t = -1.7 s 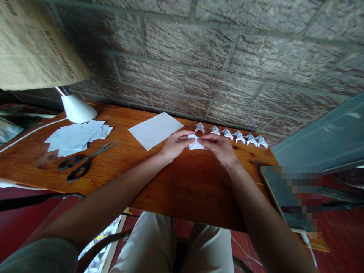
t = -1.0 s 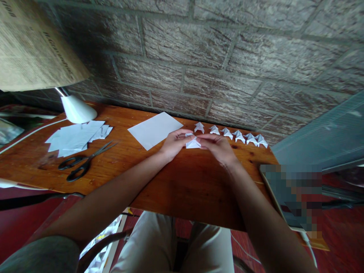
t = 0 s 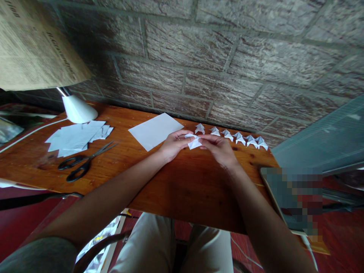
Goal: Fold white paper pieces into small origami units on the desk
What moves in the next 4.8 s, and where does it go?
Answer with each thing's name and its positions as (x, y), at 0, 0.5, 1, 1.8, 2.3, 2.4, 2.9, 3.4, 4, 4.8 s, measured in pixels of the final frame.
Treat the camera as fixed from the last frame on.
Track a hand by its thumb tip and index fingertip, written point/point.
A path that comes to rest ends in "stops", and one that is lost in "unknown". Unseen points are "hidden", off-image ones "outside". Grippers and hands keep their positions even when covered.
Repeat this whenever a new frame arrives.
left hand: (196, 138)/(193, 133) (196, 138)/(193, 134) (196, 140)/(195, 137) (198, 143)/(196, 140) (197, 140)/(197, 140) (197, 140)/(197, 139) (197, 141)/(198, 139) (197, 140)/(198, 137) (197, 140)/(197, 135) (196, 137)/(196, 139)

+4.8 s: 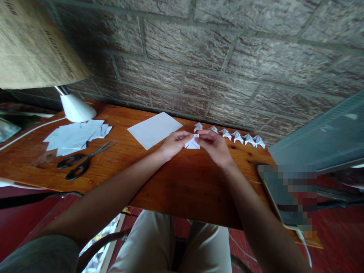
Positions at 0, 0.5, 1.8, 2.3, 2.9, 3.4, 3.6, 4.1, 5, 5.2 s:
folded white paper origami piece: (193, 143) (192, 140) (195, 137) (194, 134) (192, 136) (192, 136) (193, 139) (195, 141) (191, 142) (192, 143)
left hand: (195, 136)/(195, 138) (195, 136)/(193, 135) (196, 138)/(194, 134) (194, 136)/(191, 133) (195, 138)/(192, 135) (194, 138)/(194, 135) (196, 138)/(194, 136) (198, 141)/(195, 135) (196, 145)/(194, 136) (195, 143)/(193, 137)
right hand: (195, 140)/(197, 134) (195, 141)/(197, 133) (196, 138)/(196, 137) (202, 131)/(199, 138) (199, 135)/(196, 143) (199, 136)/(195, 141) (201, 133)/(196, 138) (200, 139)/(198, 139) (194, 147)/(192, 142) (194, 149)/(193, 143)

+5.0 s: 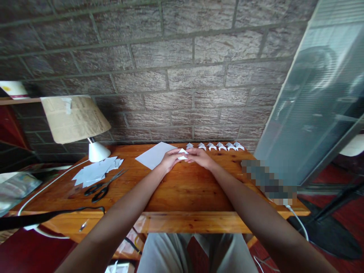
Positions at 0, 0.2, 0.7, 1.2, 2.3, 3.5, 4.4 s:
right hand: (185, 156)/(184, 154) (185, 157)/(185, 155) (186, 155)/(186, 153) (187, 156)/(186, 153) (187, 152)/(187, 155) (188, 149)/(188, 151) (185, 153)/(187, 158)

